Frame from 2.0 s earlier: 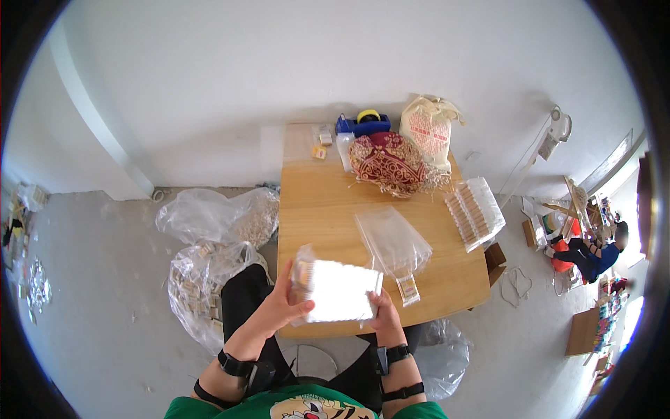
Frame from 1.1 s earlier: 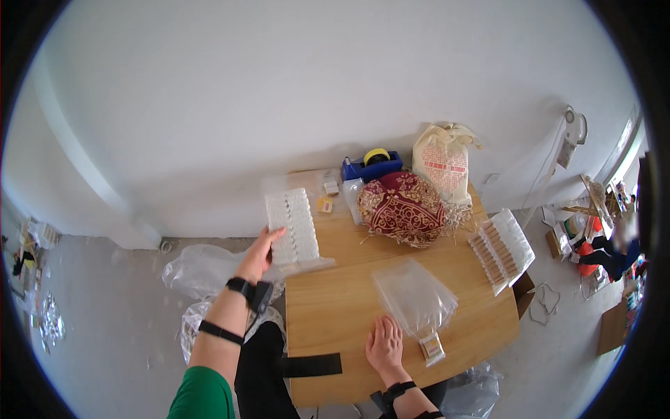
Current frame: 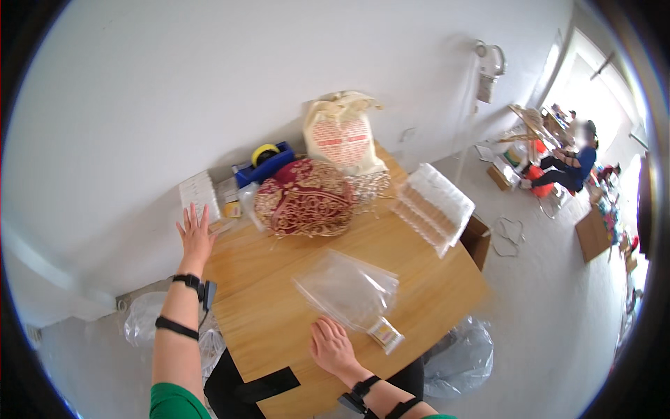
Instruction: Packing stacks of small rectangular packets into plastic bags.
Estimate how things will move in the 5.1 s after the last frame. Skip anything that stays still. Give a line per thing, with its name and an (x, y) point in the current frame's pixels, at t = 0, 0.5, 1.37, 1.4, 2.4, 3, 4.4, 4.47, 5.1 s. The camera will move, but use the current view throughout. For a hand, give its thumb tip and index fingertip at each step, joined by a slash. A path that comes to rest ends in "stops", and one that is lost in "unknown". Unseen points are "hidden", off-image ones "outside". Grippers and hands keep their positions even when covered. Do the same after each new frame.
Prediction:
clear plastic bag filled with white packets: (437, 202) (437, 202) (433, 229) (426, 246) (287, 345) (283, 346) stops
left hand: (217, 237)/(211, 207) (293, 316)/(280, 297) (296, 317)/(285, 300) (295, 316)/(284, 300) (251, 359)/(245, 346) (263, 365)/(258, 356) (295, 359)/(285, 347) (296, 361)/(285, 347) (307, 353)/(295, 338)
right hand: (315, 339)/(314, 324) (437, 245)/(454, 216) (462, 208)/(452, 185) (458, 213)/(448, 189) (348, 323)/(347, 320) (342, 326)/(341, 325) stops

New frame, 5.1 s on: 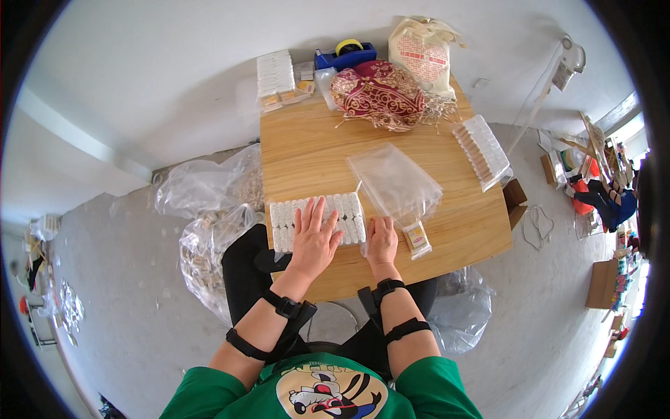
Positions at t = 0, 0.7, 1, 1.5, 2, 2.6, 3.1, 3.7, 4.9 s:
left hand: (341, 232)/(335, 214) (353, 235)/(348, 220) (297, 218)/(283, 199) (283, 212)/(273, 203) (320, 225)/(312, 199) (323, 222)/(320, 199) (322, 217)/(320, 194) (299, 211)/(290, 188) (315, 204)/(310, 181)
right hand: (373, 223)/(372, 221) (372, 225)/(372, 222) (378, 223)/(377, 219) (348, 231)/(360, 212) (327, 233)/(331, 204) (329, 228)/(331, 202) (327, 223)/(329, 197) (330, 216)/(336, 187) (319, 205)/(323, 179)

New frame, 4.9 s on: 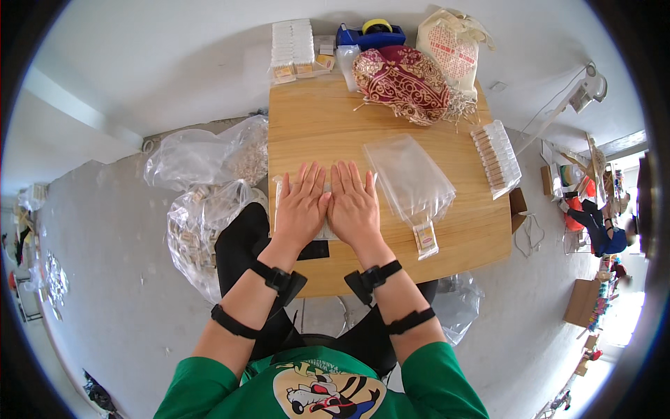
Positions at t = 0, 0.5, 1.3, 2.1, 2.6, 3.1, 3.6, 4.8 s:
clear plastic bag filled with white packets: (292, 47) (292, 47) (292, 47) (292, 47) (292, 47) (292, 47) (292, 47) (303, 57)
left hand: (326, 194)/(322, 168) (334, 186)/(325, 162) (307, 187)/(298, 161) (276, 199)/(282, 189) (288, 194)/(287, 182) (293, 90)/(290, 79) (320, 62)/(308, 46) (289, 35)/(283, 35)

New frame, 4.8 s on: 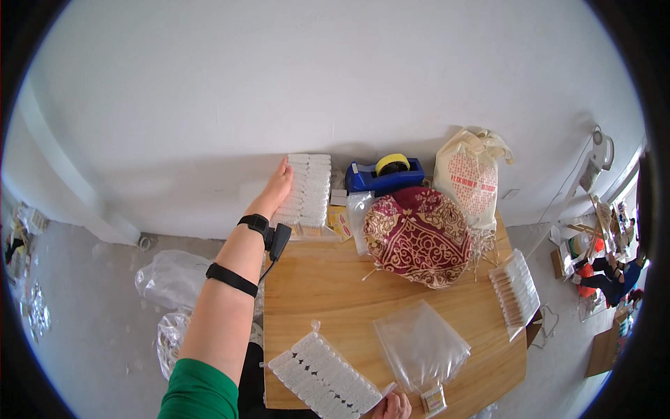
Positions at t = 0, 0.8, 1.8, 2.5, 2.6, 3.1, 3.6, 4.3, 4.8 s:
clear plastic bag filled with white packets: (326, 377) (326, 375) (327, 376) (327, 375) (328, 374) (326, 373) (322, 370) (337, 369) (339, 374)
left hand: (292, 162)/(285, 158) (312, 232)/(326, 194) (308, 229)/(307, 230) (319, 227)/(317, 229) (321, 232)/(319, 233) (311, 253)/(299, 260) (291, 379)/(295, 366) (302, 273)/(304, 268) (312, 240)/(310, 232)
right hand: (383, 399)/(385, 395) (383, 396)/(385, 395) (383, 396)/(386, 396) (383, 395)/(385, 395) (384, 394)/(387, 394) (381, 392)/(386, 389) (361, 381)/(362, 370) (364, 385)/(365, 364) (366, 396)/(369, 372)

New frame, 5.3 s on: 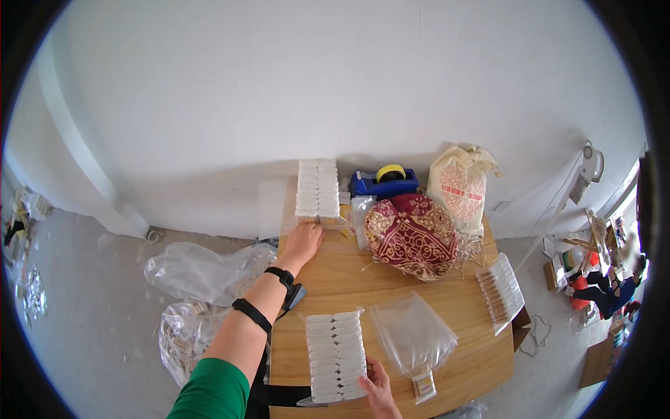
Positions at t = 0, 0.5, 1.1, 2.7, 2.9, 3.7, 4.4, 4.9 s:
clear plastic bag filled with white packets: (336, 355) (336, 354) (335, 351) (319, 169) (322, 175) stops
clear plastic bag filled with white packets: (500, 292) (500, 292) (500, 292) (500, 292) (500, 292) (492, 290) (466, 372) (463, 398)
left hand: (320, 234)/(317, 234) (327, 234)/(324, 230) (302, 273)/(294, 268) (319, 201)/(321, 170) (328, 238)/(340, 210) (328, 330)/(334, 310) (446, 390)/(445, 374) (433, 396)/(427, 388)
right hand: (361, 377)/(363, 358) (359, 375)/(363, 357) (358, 367)/(362, 349) (354, 361)/(355, 355) (380, 357)/(382, 349) (477, 319)/(503, 296) (476, 387)/(473, 384) outside/(458, 406)

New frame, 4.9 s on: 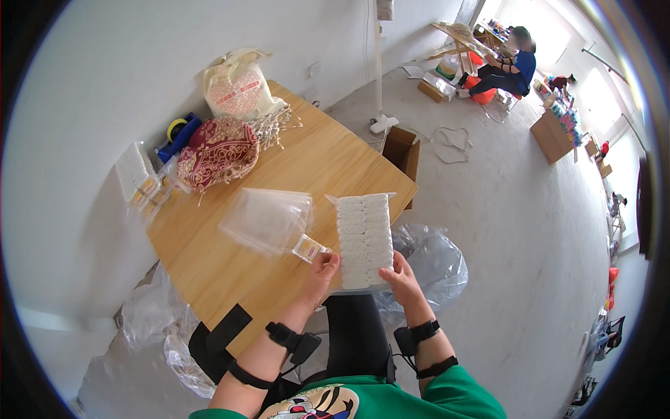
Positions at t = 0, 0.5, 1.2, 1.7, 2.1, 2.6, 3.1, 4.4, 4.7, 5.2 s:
clear plastic bag filled with white packets: (364, 240) (248, 301) (217, 330) (223, 330) (231, 318) (227, 303) (221, 291) (219, 281) stops
left hand: (335, 256)/(335, 252) (231, 305)/(224, 278) (182, 316)/(190, 291) (184, 302)/(192, 284) (208, 304)/(198, 286) (210, 304)/(205, 289) (213, 303)/(204, 293) (240, 327)/(238, 314) (241, 324)/(238, 313) (209, 285)/(201, 274)
right hand: (379, 268)/(379, 250) (268, 310)/(269, 262) (219, 311)/(222, 273) (212, 290)/(219, 266) (218, 273)/(228, 256) (225, 287)/(238, 255) (237, 307)/(241, 274) (269, 270)/(277, 274) stops

